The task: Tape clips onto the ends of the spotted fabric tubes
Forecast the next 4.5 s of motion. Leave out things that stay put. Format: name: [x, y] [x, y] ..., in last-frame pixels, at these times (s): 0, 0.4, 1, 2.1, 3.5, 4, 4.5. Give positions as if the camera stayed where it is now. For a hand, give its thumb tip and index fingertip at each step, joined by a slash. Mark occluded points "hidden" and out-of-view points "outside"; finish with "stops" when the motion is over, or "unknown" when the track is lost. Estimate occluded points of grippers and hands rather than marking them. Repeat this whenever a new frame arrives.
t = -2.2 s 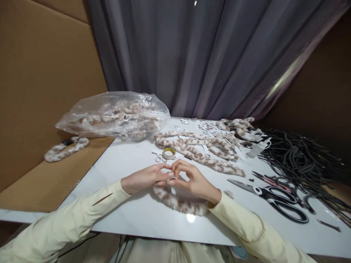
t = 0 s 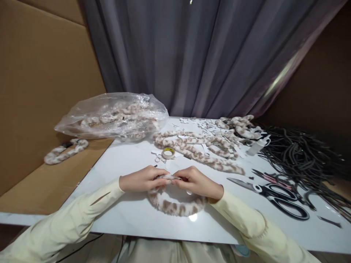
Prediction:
white and brown spotted furry fabric tube: [174, 208] [175, 210] [174, 210] [173, 214] [177, 216] [172, 217] [175, 217]
left hand: [169, 182]/[170, 187] [169, 181]/[169, 185] [166, 183]/[161, 190] [173, 182]/[164, 190] [167, 183]/[162, 187] stops
right hand: [172, 181]/[176, 189] [172, 181]/[174, 187] [171, 180]/[171, 179] [170, 184]/[172, 186] unknown

